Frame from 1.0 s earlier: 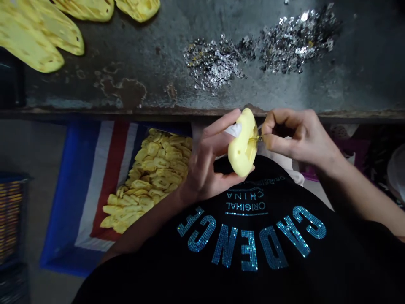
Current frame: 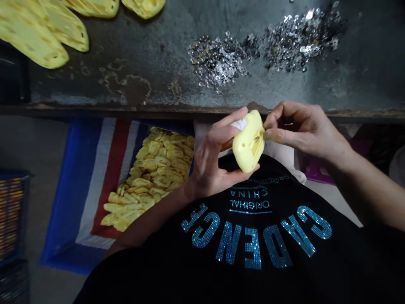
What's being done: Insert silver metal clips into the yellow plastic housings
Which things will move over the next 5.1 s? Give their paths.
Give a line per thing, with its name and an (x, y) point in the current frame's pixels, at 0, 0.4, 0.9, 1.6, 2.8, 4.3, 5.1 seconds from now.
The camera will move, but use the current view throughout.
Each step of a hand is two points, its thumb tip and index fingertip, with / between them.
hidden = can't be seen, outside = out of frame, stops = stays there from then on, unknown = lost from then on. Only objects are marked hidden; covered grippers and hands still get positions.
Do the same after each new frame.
yellow plastic housing: (262, 139) (266, 138) (289, 140) (269, 132) (213, 124) (245, 134) (242, 133)
right hand: (259, 141)/(268, 130) (261, 144)/(265, 114) (284, 141)/(304, 101) (252, 147)/(246, 113) (288, 94)/(283, 92) (256, 121)/(259, 121) (262, 122)/(259, 122)

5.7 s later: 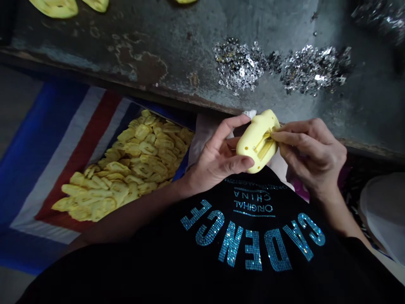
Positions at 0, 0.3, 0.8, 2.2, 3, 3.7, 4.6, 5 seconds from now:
yellow plastic housing: (258, 141) (260, 142) (277, 147) hidden hidden hidden hidden hidden
yellow plastic housing: outside outside outside outside (241, 144) (236, 141) (242, 141) (244, 141)
left hand: (255, 161)/(251, 118) (258, 165)/(253, 119) (279, 189)/(280, 135) (151, 159)/(143, 149) (251, 150)/(259, 124) (240, 127)/(231, 123) (250, 127)/(234, 125) (252, 127)/(236, 125)
right hand: (279, 143)/(267, 137) (278, 136)/(275, 129) (276, 147)/(282, 117) (189, 13)/outside (247, 152)/(251, 147) (309, 112)/(304, 112) (314, 109)/(314, 111) (305, 111)/(305, 116)

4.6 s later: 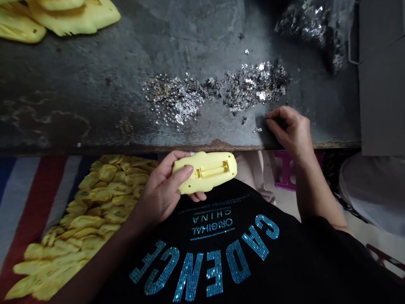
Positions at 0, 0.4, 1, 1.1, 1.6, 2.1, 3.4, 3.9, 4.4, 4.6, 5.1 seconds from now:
yellow plastic housing: (205, 171) (208, 171) (208, 173) (208, 172) (218, 167) (215, 176) (217, 175) (222, 173) (251, 209) (257, 214) (228, 158)
silver metal clip: hidden hidden hidden (287, 111) (256, 142) (235, 164) (236, 166) (239, 170) hidden hidden hidden
left hand: (201, 165)/(190, 160) (203, 164)/(192, 159) (204, 164)/(195, 159) (206, 162)/(194, 158) (214, 161)/(201, 164) (208, 179)/(192, 178) (207, 181)/(193, 181) (217, 195)/(199, 189) (241, 272)/(256, 180) (245, 276)/(269, 182) (216, 191)/(213, 159)
right hand: (269, 121)/(268, 123) (261, 125)/(262, 129) (279, 113)/(282, 114) (285, 115)/(283, 117) (258, 148)/(258, 147) (242, 169)/(233, 173) (248, 174)/(227, 175) (234, 181)/(235, 157) (254, 190)/(258, 173) (259, 192)/(265, 173) (244, 176)/(253, 159)

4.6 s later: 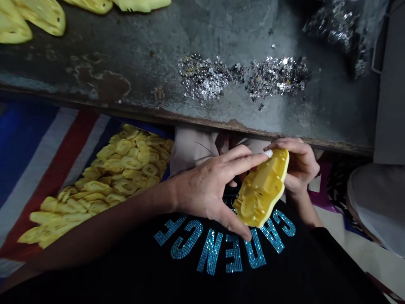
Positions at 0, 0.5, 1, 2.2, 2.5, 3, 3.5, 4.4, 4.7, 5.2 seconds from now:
yellow plastic housing: (262, 187) (239, 137) (227, 134) (209, 147) (209, 148) (210, 149) (217, 145) (224, 155) stops
silver metal clip: hidden hidden hidden hidden hidden (247, 123) (250, 133) (237, 148) stops
left hand: (243, 237)/(279, 157) (231, 151)/(232, 127) (226, 166)/(218, 119) (204, 140)/(207, 136) (204, 140)/(206, 135) (206, 140)/(208, 135) (208, 135)/(215, 127) (221, 151)/(227, 132) (222, 154)/(227, 132) (219, 150)/(226, 133)
right hand: (267, 168)/(277, 147) (255, 152)/(265, 140) (238, 143)/(247, 132) (260, 115)/(257, 114) (246, 117)/(245, 116) (248, 120)/(248, 123) (253, 132)/(252, 131) (234, 154)/(243, 146) (240, 153)/(248, 145) (235, 154)/(249, 149)

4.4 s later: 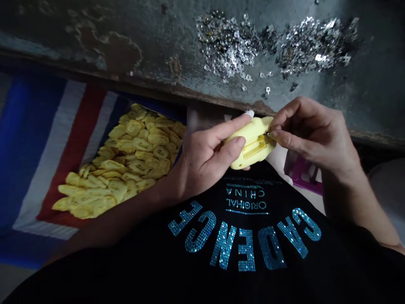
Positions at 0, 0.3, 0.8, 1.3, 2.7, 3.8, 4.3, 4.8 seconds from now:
yellow plastic housing: (251, 142) (251, 143) (249, 142) (261, 140) (217, 134) (247, 135) stops
silver metal clip: hidden hidden hidden hidden (243, 90) (263, 129) stops
left hand: (252, 137)/(254, 115) (254, 140)/(253, 116) (250, 136)/(252, 116) (269, 163)/(275, 126) (203, 124)/(209, 115) (246, 132)/(235, 107) (251, 134)/(238, 111) (247, 131)/(238, 111)
right hand: (264, 141)/(275, 133) (271, 140)/(281, 132) (267, 142)/(281, 136) (261, 143)/(269, 118) (252, 102)/(241, 100) (268, 132)/(262, 131) (272, 133)/(264, 136) (275, 135)/(262, 134)

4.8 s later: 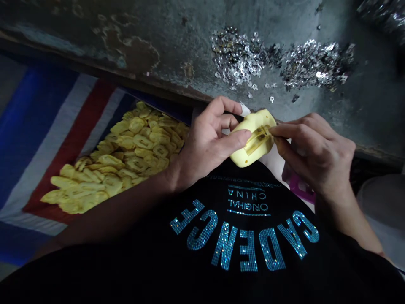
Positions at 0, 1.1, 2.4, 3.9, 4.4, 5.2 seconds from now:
yellow plastic housing: (252, 138) (293, 134) hidden hidden hidden hidden
silver metal clip: hidden hidden hidden (290, 106) (288, 120) (281, 125)
left hand: (251, 134)/(244, 115) (283, 180)/(298, 135) (201, 75)/(204, 61) (248, 119)/(229, 118) (261, 124)/(236, 123) (261, 130)/(238, 129)

